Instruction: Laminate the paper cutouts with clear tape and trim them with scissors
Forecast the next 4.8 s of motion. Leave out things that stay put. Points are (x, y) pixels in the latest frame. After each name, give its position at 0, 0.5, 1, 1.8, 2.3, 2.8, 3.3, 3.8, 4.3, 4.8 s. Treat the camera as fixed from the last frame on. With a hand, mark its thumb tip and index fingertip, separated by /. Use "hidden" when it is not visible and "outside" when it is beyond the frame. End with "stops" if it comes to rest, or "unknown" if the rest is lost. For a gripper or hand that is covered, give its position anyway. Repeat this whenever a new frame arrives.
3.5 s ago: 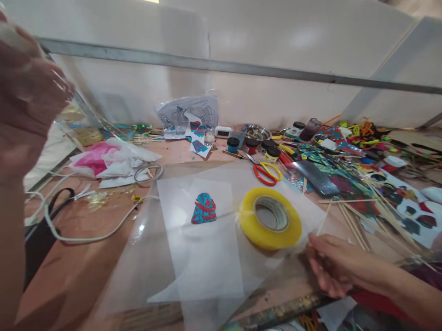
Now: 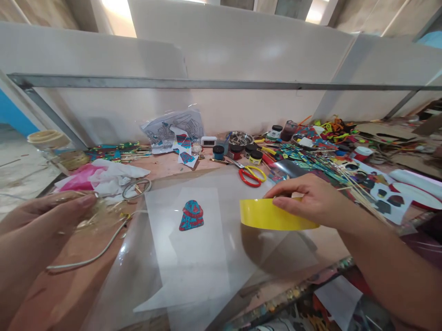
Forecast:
yellowish roll of clear tape: (275, 214) (262, 213) (250, 218) stops
crumpled wad of clear tape: hidden hidden (134, 211) (207, 236) (214, 254) (224, 260) (213, 235) (214, 250) (197, 237) (221, 261)
right hand: (267, 200)/(265, 205) (253, 198)/(255, 206) (240, 254)/(235, 206) (205, 253)/(196, 239) (212, 300)/(210, 224) (204, 240)/(215, 237) (209, 278)/(213, 210) (222, 274)/(207, 257) (259, 252)/(244, 261) (234, 280)/(217, 269)

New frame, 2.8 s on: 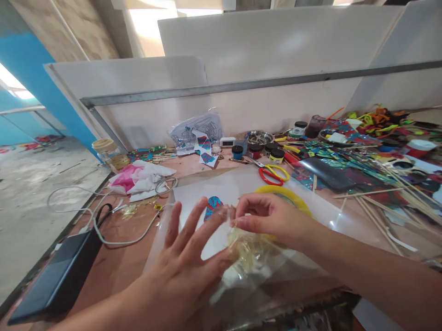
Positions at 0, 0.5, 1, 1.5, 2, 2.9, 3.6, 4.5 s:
crumpled wad of clear tape: (249, 248) (236, 226) (239, 239) (222, 227) (245, 250) (242, 217) (247, 234) (262, 237)
left hand: (219, 261)/(235, 252) (217, 247)/(230, 228) (225, 256)/(240, 238) (218, 252)/(231, 226) (231, 290)/(254, 242) (242, 250)/(246, 218) (235, 251)/(241, 242) (212, 250)/(224, 220)
right hand: (230, 227)/(239, 226) (236, 260)/(237, 201) (247, 260)/(233, 243) (284, 245)/(269, 251) (260, 265)/(242, 256) (250, 222)/(250, 239) (245, 240)/(245, 238) (266, 221)/(272, 238)

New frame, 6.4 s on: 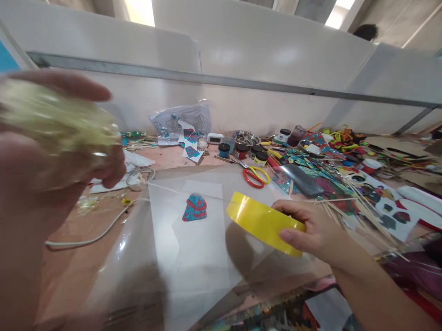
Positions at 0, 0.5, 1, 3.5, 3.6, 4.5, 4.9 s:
yellowish roll of clear tape: (264, 223) (267, 224) (266, 241) (252, 211) (254, 206) (243, 215) (243, 215)
scissors with red and yellow handles: (252, 175) (252, 175) (252, 175) (252, 175) (252, 175) (258, 174) (290, 162)
crumpled wad of clear tape: hidden hidden (210, 164) hidden hidden (131, 122) (140, 121)
right hand: (270, 228)/(267, 227) (282, 231)/(269, 225) (324, 284)/(275, 246) (253, 195)/(244, 198) (254, 213)/(248, 199) (254, 175)/(253, 168) (271, 169)/(264, 158)

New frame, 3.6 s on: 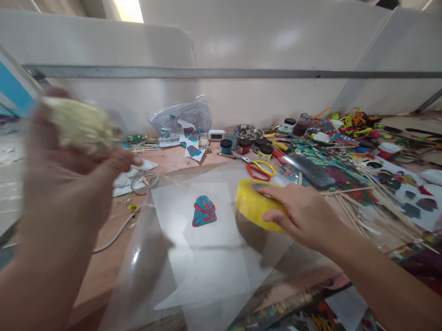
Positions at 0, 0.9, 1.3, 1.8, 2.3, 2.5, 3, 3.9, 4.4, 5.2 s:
yellowish roll of clear tape: (261, 205) (251, 215) stops
scissors with red and yellow handles: (257, 168) (263, 170) (295, 156) (259, 189) (257, 192) (262, 164) (263, 168) (265, 176) stops
crumpled wad of clear tape: hidden (92, 140) (111, 136) (124, 134) (104, 129) (104, 127) outside (181, 168) (213, 218) (210, 198)
right hand: (262, 215)/(255, 197) (259, 171)/(258, 164) (278, 164)/(269, 152) (259, 190)/(248, 187) (256, 194)/(251, 194) (251, 169)/(247, 162) unknown

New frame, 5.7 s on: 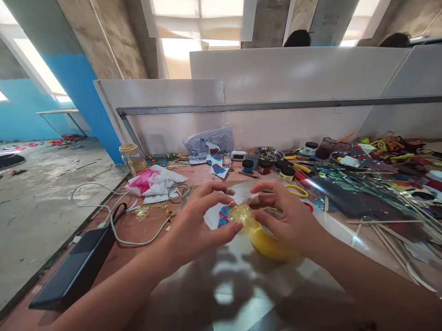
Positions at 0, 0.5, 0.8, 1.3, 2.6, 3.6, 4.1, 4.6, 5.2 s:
yellowish roll of clear tape: (275, 235) (275, 235) (274, 232) (274, 230) (257, 208) (266, 228) (261, 225) (261, 227) (262, 223)
crumpled wad of clear tape: (242, 217) (156, 182) (133, 198) (144, 208) stops
left hand: (239, 221)/(235, 209) (157, 183)/(156, 170) (150, 206)/(143, 202) (159, 176)/(156, 184) (235, 186)/(255, 205) (256, 218)/(269, 204) (243, 207)/(261, 203) (248, 226)/(261, 209) (245, 209)/(261, 207)
right hand: (250, 209)/(249, 197) (258, 217)/(250, 209) (261, 224)/(252, 219) (271, 241)/(264, 225) (260, 241)/(258, 216) (277, 261)/(260, 237) (275, 257)/(259, 237) (274, 259)/(259, 240) (273, 254)/(259, 234)

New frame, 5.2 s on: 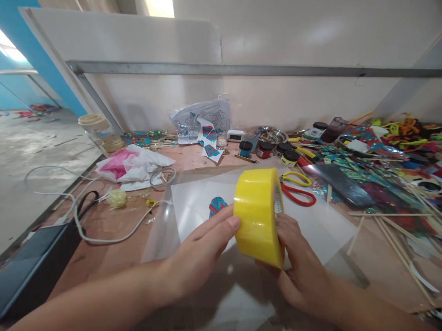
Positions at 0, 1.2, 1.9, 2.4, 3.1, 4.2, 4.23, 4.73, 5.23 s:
yellowish roll of clear tape: (259, 217) (267, 215) (268, 212) (269, 209) (263, 213) (240, 210) (232, 211) (179, 203) (230, 230)
left hand: (242, 215)/(264, 210) (246, 219)/(267, 215) (229, 207)/(239, 201) (224, 204)/(231, 209) (237, 222)/(227, 183) (235, 176)/(233, 185) (233, 175)/(230, 184) (156, 149)/(154, 152) (226, 179)/(223, 191)
right hand: (272, 261)/(257, 241) (281, 261)/(264, 239) (276, 254)/(264, 229) (277, 253)/(261, 228) (267, 250)/(262, 231) (270, 248)/(264, 209) (274, 247)/(267, 209) (229, 251)/(224, 210) (237, 305)/(221, 221)

